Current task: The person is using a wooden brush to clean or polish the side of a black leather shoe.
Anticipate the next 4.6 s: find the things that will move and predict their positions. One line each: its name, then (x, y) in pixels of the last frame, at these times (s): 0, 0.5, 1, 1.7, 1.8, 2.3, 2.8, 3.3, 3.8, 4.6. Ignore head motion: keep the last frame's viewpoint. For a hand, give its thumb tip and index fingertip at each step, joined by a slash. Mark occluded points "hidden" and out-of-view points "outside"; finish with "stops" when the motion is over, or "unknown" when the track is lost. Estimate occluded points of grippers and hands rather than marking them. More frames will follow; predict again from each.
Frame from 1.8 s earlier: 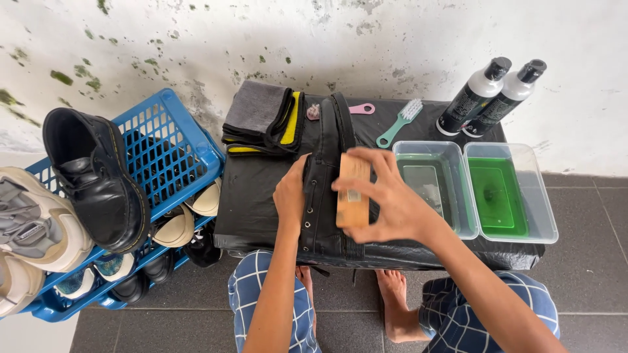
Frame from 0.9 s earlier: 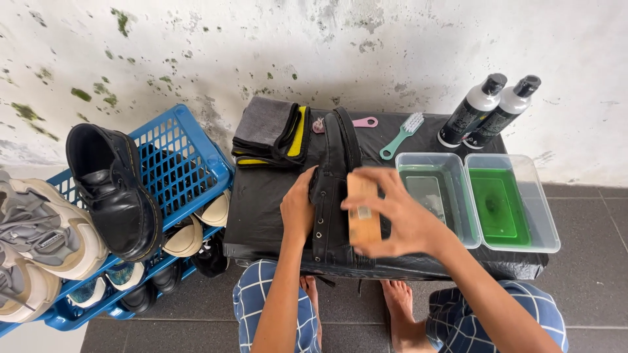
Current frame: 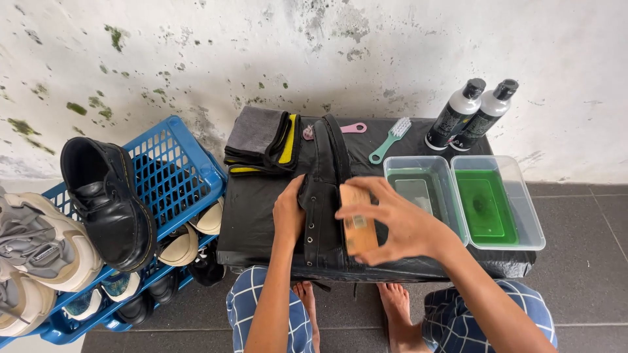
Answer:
wooden shoe brush: (358, 221) (355, 236) (357, 228) (346, 180) (342, 157) (349, 205) (334, 142) (342, 174) (337, 221) (350, 230)
right hand: (361, 265)/(334, 216) (355, 280)/(327, 233) (357, 275)/(329, 225) (341, 222)/(327, 173) (334, 197)/(325, 147) (345, 248)/(328, 198) (326, 178)/(320, 133) (334, 215)/(325, 167) (332, 267)/(315, 214) (345, 272)/(327, 222)

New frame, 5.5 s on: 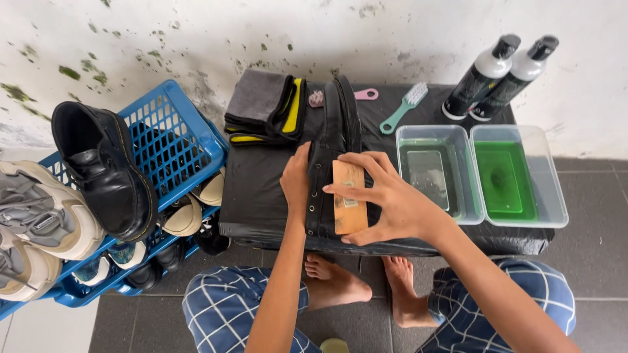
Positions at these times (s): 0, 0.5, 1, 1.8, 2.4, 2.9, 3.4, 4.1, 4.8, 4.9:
wooden shoe brush: (349, 198) (354, 195) (356, 194) (356, 195) (351, 164) (358, 171) (361, 175) (366, 200) (374, 192) (372, 176)
left hand: (313, 157)/(314, 145) (316, 152)/(316, 141) (320, 153)/(318, 142) (319, 153)/(319, 142) (321, 157)/(317, 141) (315, 161)/(316, 145) (320, 158)/(316, 139) (327, 159)/(320, 135) (321, 164)/(317, 131) (317, 171)/(305, 135)
right hand: (344, 248)/(327, 191) (346, 244)/(331, 190) (349, 244)/(331, 188) (350, 244)/(332, 186) (344, 211)/(328, 156) (358, 213)/(327, 165) (351, 218)/(333, 166) (361, 247)/(332, 191) (359, 238)/(346, 187) (354, 220)/(348, 171)

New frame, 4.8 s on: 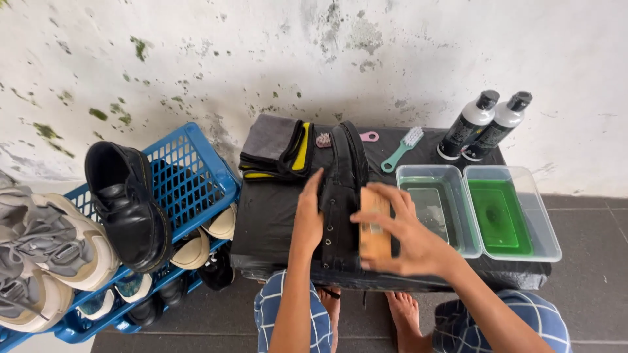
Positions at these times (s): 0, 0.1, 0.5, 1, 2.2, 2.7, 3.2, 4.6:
wooden shoe brush: (375, 226) (373, 211) (382, 212) (376, 224) (378, 232) (375, 235) (376, 248) (374, 258)
left hand: (325, 199)/(322, 169) (321, 206)/(311, 173) (326, 207)/(334, 218) (337, 215)/(343, 220) (338, 208)/(340, 229) (337, 207)/(339, 230) (344, 204)/(321, 226) (336, 208)/(343, 218)
right hand: (361, 269)/(349, 220) (356, 253)/(351, 206) (368, 254)/(357, 207) (363, 265)/(349, 222) (367, 279)/(352, 240) (366, 287)/(347, 244) (374, 293)/(351, 256) (369, 305)/(351, 236)

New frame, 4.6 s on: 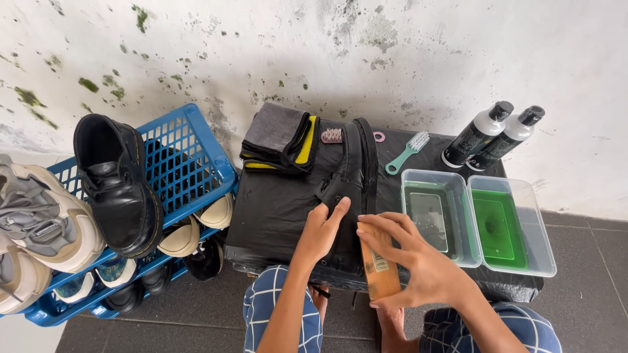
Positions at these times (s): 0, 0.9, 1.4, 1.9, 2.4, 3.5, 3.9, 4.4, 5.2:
wooden shoe brush: (379, 261) (375, 266) (373, 267) (373, 267) (377, 249) (375, 177) (375, 223) (373, 160) (374, 168)
left hand: (338, 207)/(343, 217) (346, 202)/(322, 223) (349, 201)/(324, 222) (350, 202)/(325, 223) (340, 213)/(342, 205) (341, 213)/(342, 203) (347, 206)/(332, 221) (346, 210)/(349, 209) (343, 209)/(347, 209)
right hand: (370, 308)/(357, 236) (357, 308)/(355, 240) (357, 310)/(354, 241) (358, 311)/(352, 240) (358, 291)/(355, 220) (355, 212)/(356, 153) (358, 260)/(353, 199) (356, 189)/(357, 131) (357, 199)/(358, 139)

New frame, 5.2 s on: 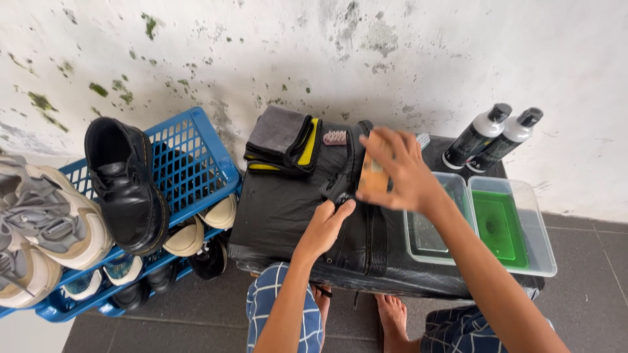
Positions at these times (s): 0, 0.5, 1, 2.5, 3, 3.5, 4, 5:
wooden shoe brush: (375, 167) (377, 238) (375, 252) (377, 219) (386, 200) (385, 221) (384, 241) (383, 234)
left hand: (345, 208)/(349, 209) (342, 209)/(347, 206) (352, 203)/(326, 224) (347, 208)/(347, 230) (349, 206)/(345, 231) (346, 207)/(344, 233) (345, 206)/(341, 231) (352, 203)/(328, 225)
right hand: (359, 198)/(359, 138) (363, 279)/(352, 213) (360, 292)/(350, 226) (361, 254)/(361, 190) (375, 239)/(376, 174) (372, 254)/(369, 188) (371, 281)/(365, 216) (370, 272)/(362, 219)

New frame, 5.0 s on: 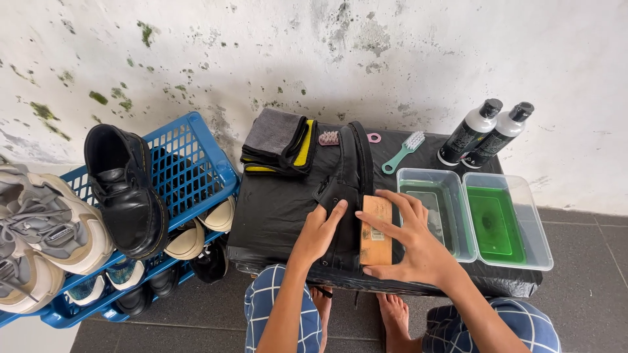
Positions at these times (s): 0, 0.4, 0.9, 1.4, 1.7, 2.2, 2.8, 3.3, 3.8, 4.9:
wooden shoe brush: (376, 231) (376, 221) (369, 248) (384, 212) (390, 208) (392, 207) (391, 229) (384, 246) (390, 231) (392, 229)
left hand: (346, 202)/(323, 224) (346, 203)/(322, 226) (345, 203)/(322, 226) (335, 209)/(336, 205) (337, 208)/(340, 221) (342, 209)/(335, 232) (339, 206)/(334, 194) (340, 202)/(345, 195) (336, 206)/(331, 192) (335, 208)/(334, 197)
right hand: (364, 270)/(355, 217) (361, 257)/(361, 204) (352, 300)/(341, 258) (384, 237)/(389, 194) (395, 235)/(386, 195) (396, 233)/(391, 193) (406, 256)/(389, 220) (405, 267)/(382, 248) (402, 254)/(389, 224) (395, 236)/(384, 216)

